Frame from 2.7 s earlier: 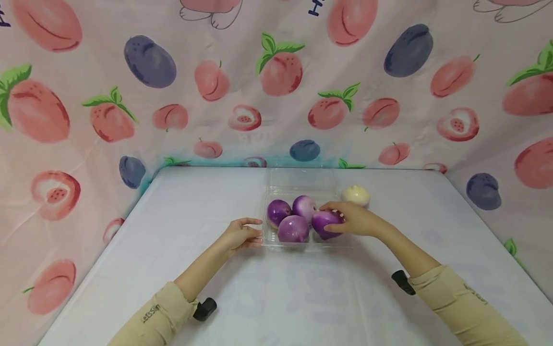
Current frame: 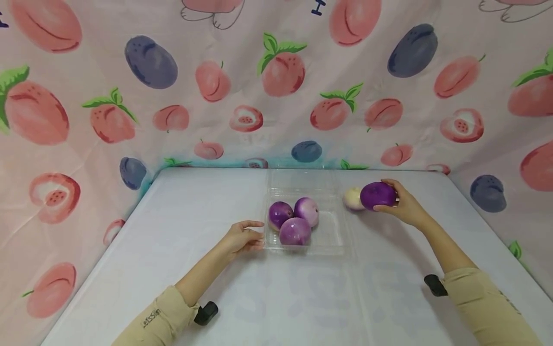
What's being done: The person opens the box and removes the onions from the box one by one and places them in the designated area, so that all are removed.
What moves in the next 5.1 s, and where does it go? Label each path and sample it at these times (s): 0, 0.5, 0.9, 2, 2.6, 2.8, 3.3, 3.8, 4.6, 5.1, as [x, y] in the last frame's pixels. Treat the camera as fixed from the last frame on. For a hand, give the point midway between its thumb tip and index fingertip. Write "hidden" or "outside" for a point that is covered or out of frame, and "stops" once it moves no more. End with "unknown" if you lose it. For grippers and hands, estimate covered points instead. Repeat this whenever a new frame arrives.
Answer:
dark purple onion: [378, 196] [389, 194] [390, 194] [388, 199] stops
right hand: [379, 193] [392, 192] [394, 192] [392, 194] [392, 191] [394, 188] [387, 188] [371, 190] [334, 200] [316, 213]

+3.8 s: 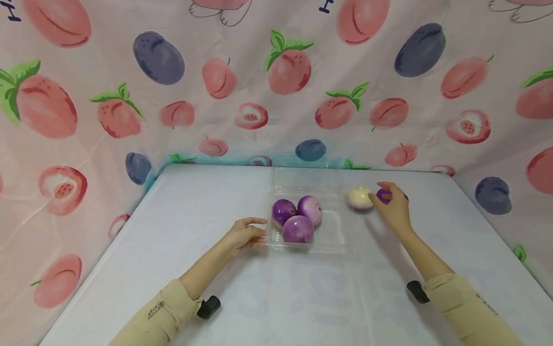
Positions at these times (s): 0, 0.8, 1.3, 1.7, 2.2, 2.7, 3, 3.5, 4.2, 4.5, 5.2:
light purple onion: [298, 231] [298, 231] [298, 231] [298, 231] [297, 231] [299, 229] [300, 228] [303, 226] [310, 215] [312, 211] [317, 205]
right hand: [375, 189] [338, 199] [320, 212] [309, 217] [300, 224] [300, 223] [301, 222] [306, 217] [313, 203] [318, 198] [323, 199]

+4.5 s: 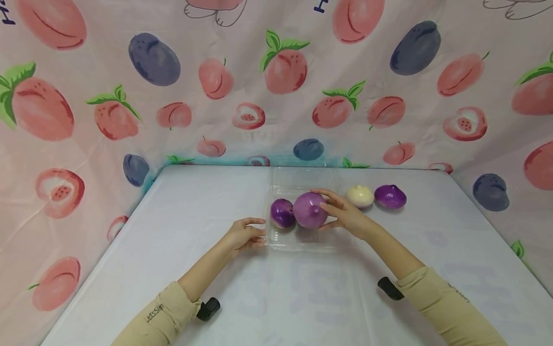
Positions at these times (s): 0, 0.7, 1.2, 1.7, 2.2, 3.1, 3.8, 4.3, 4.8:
light purple onion: [310, 210] [315, 204] [322, 198] [332, 194] [353, 190] [395, 188] [421, 185] [427, 180] [423, 187]
right hand: [315, 197] [321, 198] [327, 193] [339, 190] [356, 187] [399, 185] [426, 181] [430, 175] [427, 180]

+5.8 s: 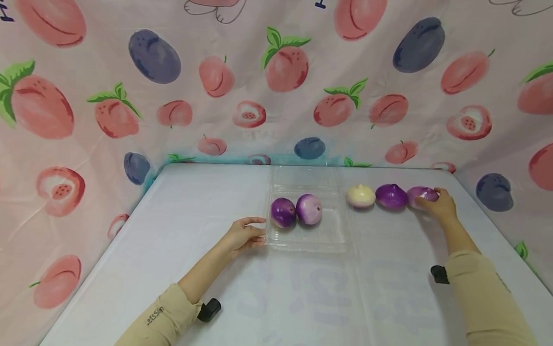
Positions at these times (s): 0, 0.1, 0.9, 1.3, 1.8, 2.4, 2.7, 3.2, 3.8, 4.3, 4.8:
right hand: [429, 193] [429, 192] [430, 190] [434, 190] [420, 186] [384, 192] [372, 193] [339, 201] [316, 206] [306, 207] [303, 210]

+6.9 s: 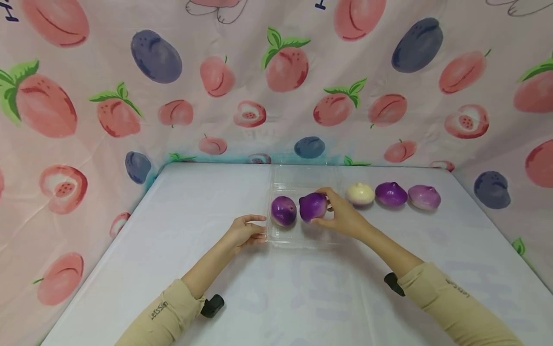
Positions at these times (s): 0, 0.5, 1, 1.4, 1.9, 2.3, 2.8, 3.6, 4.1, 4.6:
purple onion with a whitish base: [314, 208] [326, 207] [335, 209] [346, 202] [364, 202] [374, 202] [377, 209] [372, 218] stops
right hand: [316, 207] [326, 205] [340, 210] [353, 203] [365, 200] [375, 200] [378, 207] [372, 217] stops

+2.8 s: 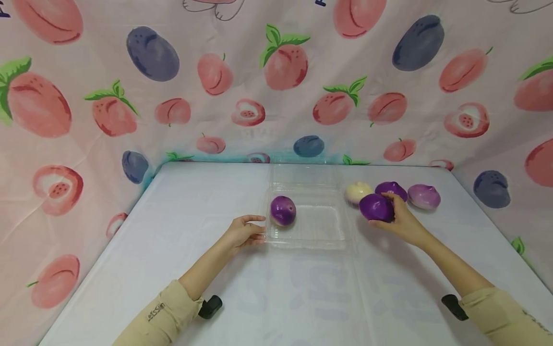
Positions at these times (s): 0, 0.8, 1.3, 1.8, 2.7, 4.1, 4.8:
purple onion with a whitish base: [377, 209] [372, 218] [372, 220] stops
right hand: [378, 207] [372, 217] [372, 219] [372, 218] [357, 203] [292, 208] [276, 203]

